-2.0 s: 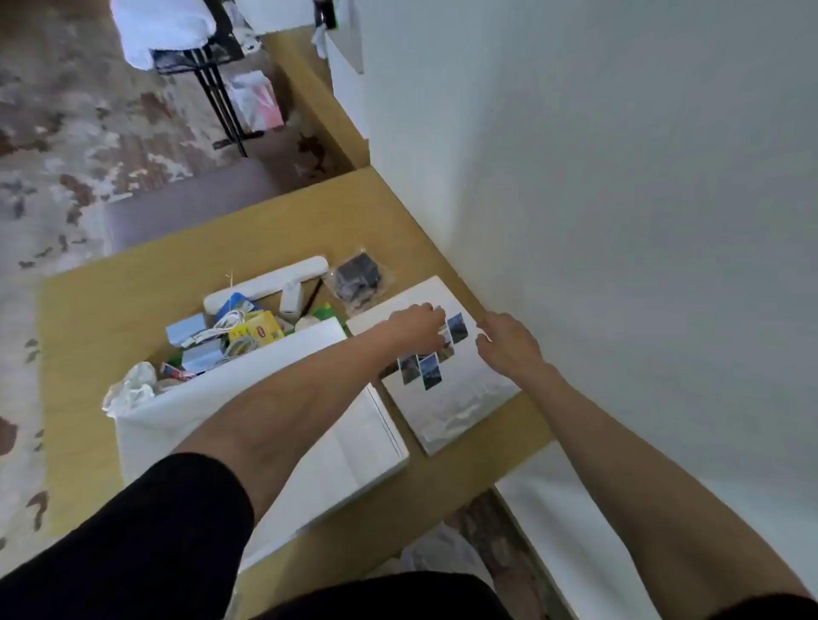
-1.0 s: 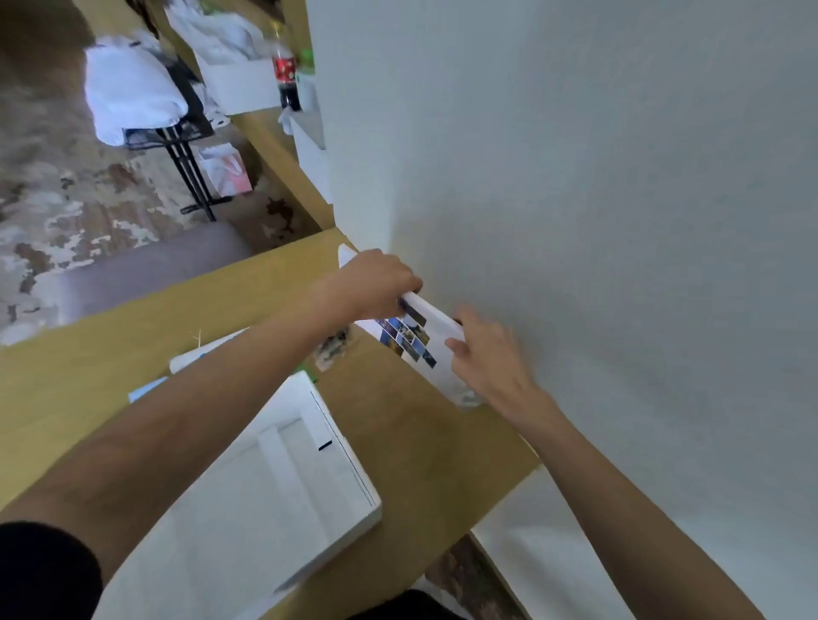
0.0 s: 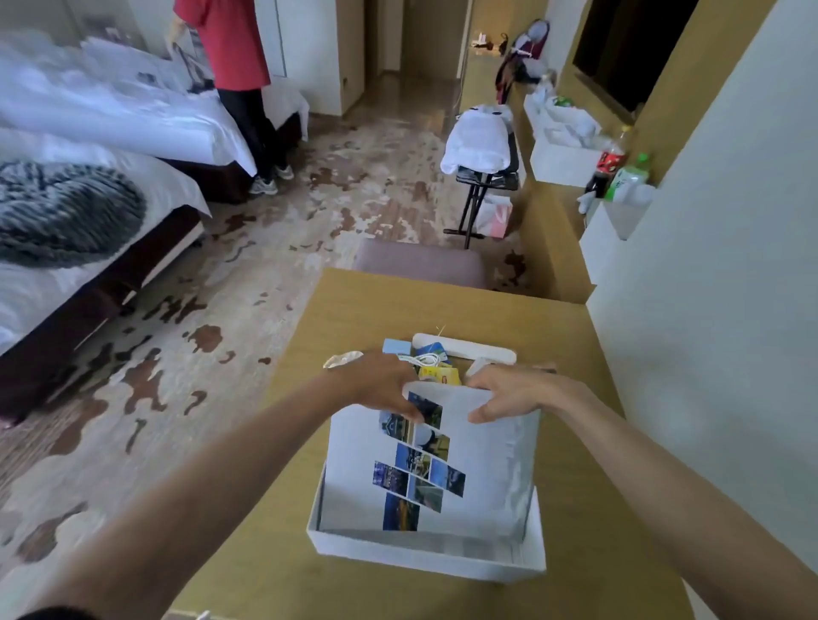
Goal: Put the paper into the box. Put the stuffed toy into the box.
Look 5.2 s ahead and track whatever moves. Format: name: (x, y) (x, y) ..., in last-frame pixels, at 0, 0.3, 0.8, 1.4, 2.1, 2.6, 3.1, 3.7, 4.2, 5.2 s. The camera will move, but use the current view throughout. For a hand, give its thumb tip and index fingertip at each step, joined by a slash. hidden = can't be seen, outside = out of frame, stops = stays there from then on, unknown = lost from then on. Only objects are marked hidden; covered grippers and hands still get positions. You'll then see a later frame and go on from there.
white paper booklet with photo collage: (432, 463) (424, 488) stops
white plush toy with pig face: (344, 360) (344, 360) (344, 360) (344, 360) (351, 366) (352, 367) (389, 321) (348, 360) (386, 397) (368, 438)
white plush toy: (341, 382) (341, 382) (341, 382) (341, 382) (353, 399) (349, 402) (337, 374) (334, 344) (376, 382) (362, 417)
left hand: (424, 419)/(408, 401) (403, 435)/(420, 408) (389, 516)/(417, 445) (335, 353)/(344, 347) (337, 374)/(337, 363) (336, 387)/(342, 362) (319, 367)/(324, 356) (325, 350)/(332, 342) (377, 402)/(369, 380) (337, 371)/(343, 356)
right hand: (466, 417)/(471, 413) (474, 437)/(468, 416) (453, 503)/(445, 454) (417, 360)/(408, 354) (353, 374)/(355, 347) (359, 374)/(356, 346) (396, 324)/(395, 315) (360, 356)/(361, 351) (391, 393)/(394, 367) (367, 433)/(382, 415)

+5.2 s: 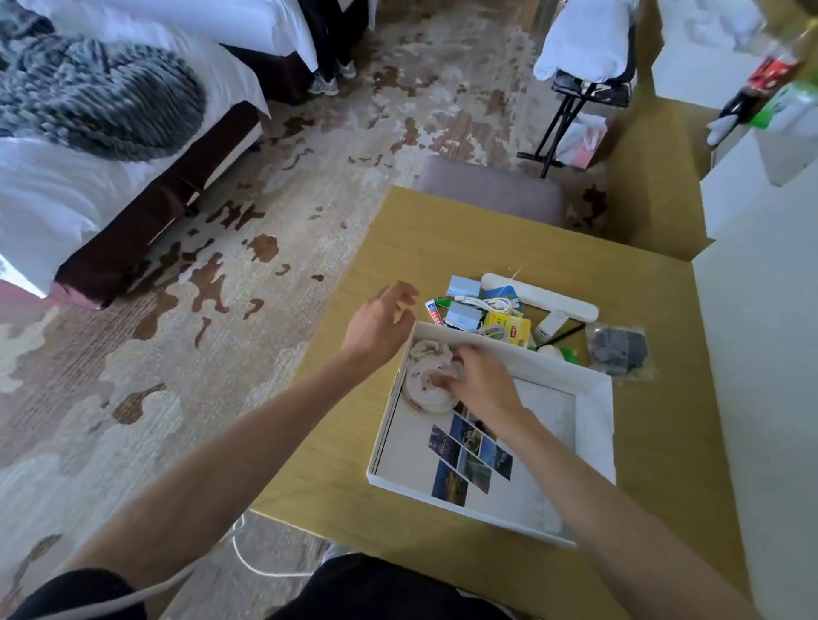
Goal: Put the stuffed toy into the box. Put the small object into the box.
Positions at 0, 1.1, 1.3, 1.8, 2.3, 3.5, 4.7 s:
small light blue box: (464, 316) (458, 301) (425, 280) (398, 284) (444, 323) (432, 460) (405, 470)
small light blue box: (464, 288) (464, 288) (462, 286) (458, 282) (500, 341) (460, 470) (448, 487)
left hand: (406, 309)/(415, 293) (460, 310)/(461, 292) (431, 286)/(420, 272) (403, 288)/(402, 273) (446, 337)/(449, 311) (410, 460)/(432, 433) (486, 321)/(491, 320)
right hand: (430, 377)/(447, 360) (500, 291)/(498, 292) (465, 287)/(468, 275) (454, 284)/(456, 271) (497, 338)/(492, 314) (454, 485)/(449, 465) (555, 335)/(544, 330)

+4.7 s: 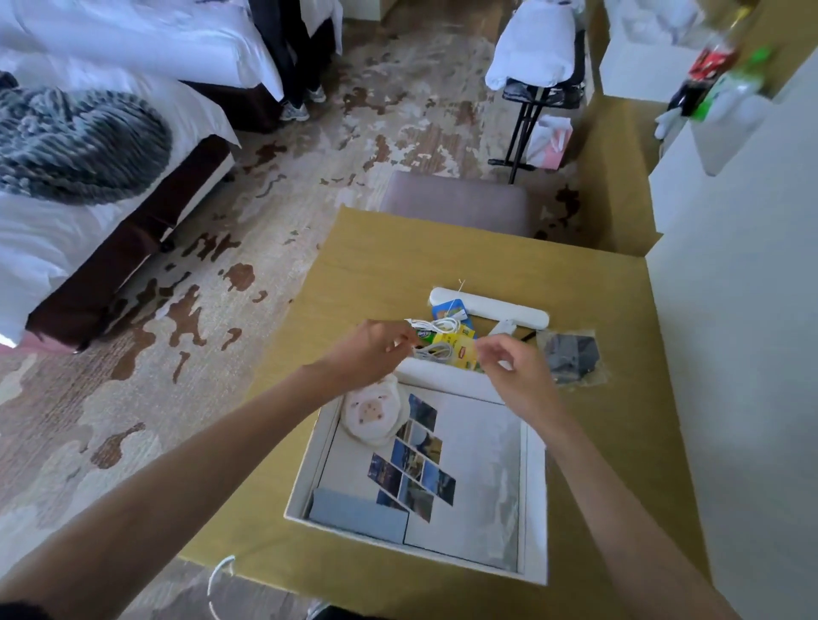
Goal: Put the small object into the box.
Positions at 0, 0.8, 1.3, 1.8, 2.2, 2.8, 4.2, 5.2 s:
small white charger block: (504, 330) (496, 330) (481, 337) (461, 442) (448, 483) (427, 525) (431, 534) (425, 528)
coiled white cable: (437, 326) (442, 320) (403, 286) (406, 417) (423, 446) (425, 426) (412, 414) (442, 403)
left hand: (408, 343)/(416, 341) (434, 323)/(435, 314) (402, 301)/(397, 297) (398, 431)/(397, 411) (412, 449)/(413, 436) (415, 440)/(419, 428) (388, 424)/(393, 397) (382, 527)/(391, 507)
right hand: (479, 352)/(470, 347) (494, 312)/(507, 321) (479, 328)/(473, 314) (452, 429)/(447, 413) (440, 491)/(445, 462) (421, 536)/(420, 511) (440, 416)/(433, 415) (410, 536)/(420, 517)

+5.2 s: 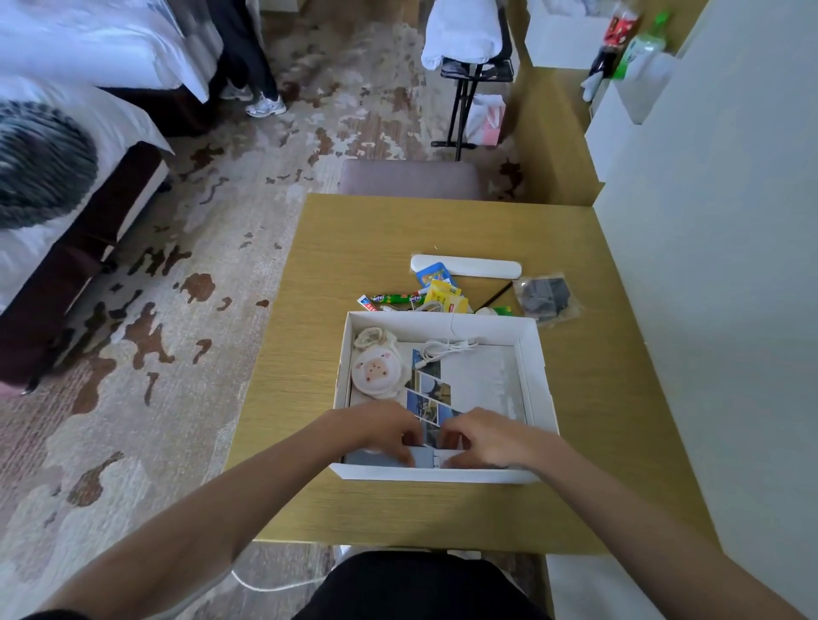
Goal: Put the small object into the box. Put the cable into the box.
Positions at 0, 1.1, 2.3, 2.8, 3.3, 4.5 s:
coiled white cable: hidden hidden (411, 279) (363, 260) (384, 261) (413, 327)
coiled white cable: hidden hidden (417, 327) (407, 320) (478, 250) (462, 297)
left hand: (413, 464)/(416, 447) (438, 388)/(436, 391) (417, 289)/(410, 287) (370, 252)/(374, 259) (395, 254)/(399, 259) (431, 324)/(426, 310)
right hand: (441, 464)/(444, 449) (462, 398)/(457, 402) (426, 319)/(428, 317) (417, 321)/(432, 325) (478, 271)/(475, 250) (448, 319)/(439, 292)

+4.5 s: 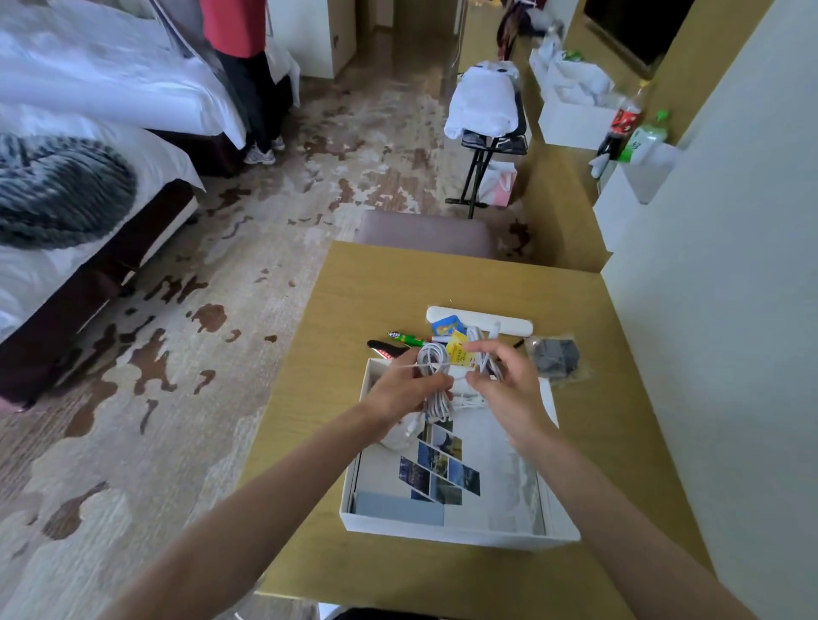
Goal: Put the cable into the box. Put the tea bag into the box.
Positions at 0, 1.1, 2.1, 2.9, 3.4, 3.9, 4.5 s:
coiled white cable: (435, 380) (477, 419) (442, 430) (462, 428) (470, 425) (446, 415) (447, 422)
coiled white cable: (484, 355) (550, 375) (452, 448) (471, 450) (479, 452) (450, 437) (446, 444)
left hand: (453, 378)/(448, 365) (471, 431)/(472, 415) (459, 426)/(457, 434) (458, 467)/(467, 430) (449, 432)/(457, 420) (426, 418)/(438, 403) (442, 370)/(449, 368)
right hand: (469, 374)/(463, 349) (536, 390)/(539, 369) (459, 444)/(467, 443) (491, 451)/(486, 454) (504, 454)/(496, 453) (470, 433)/(463, 429) (508, 387)/(504, 389)

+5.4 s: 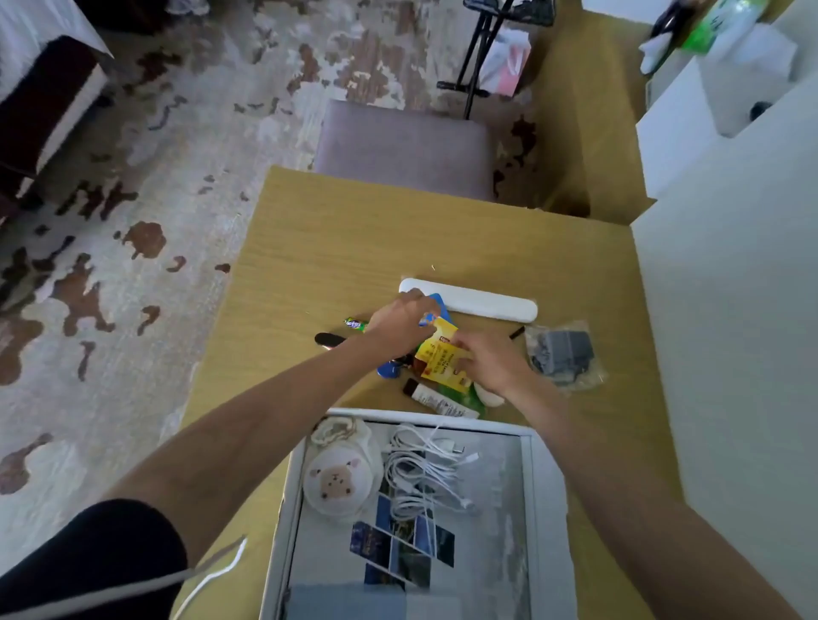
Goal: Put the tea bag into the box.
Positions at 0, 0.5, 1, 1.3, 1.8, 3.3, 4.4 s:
yellow Lipton tea bag: (445, 364) (522, 367) (509, 429) (480, 517) (517, 592) (499, 591) (499, 591)
yellow Lipton tea bag: (442, 332) (439, 355) (471, 414) (467, 499) (516, 588) hidden hidden
green Lipton tea bag: (516, 393) (516, 393) (516, 393) (516, 393) (516, 393) (516, 393) (624, 407)
green Lipton tea bag: (460, 395) (460, 395) (460, 395) (460, 395) (460, 395) (460, 395) (492, 375)
left hand: (432, 325)/(435, 313) (449, 353)/(454, 329) (476, 383)/(488, 396) (475, 504)/(485, 488) (518, 577)/(511, 557) (463, 350)/(455, 352) (476, 351)/(469, 349)
right hand: (454, 362)/(452, 346) (534, 370)/(531, 369) (534, 428)/(527, 422) (512, 501)/(512, 504) (533, 581)/(539, 577) (522, 387)/(503, 359) (631, 407)/(631, 407)

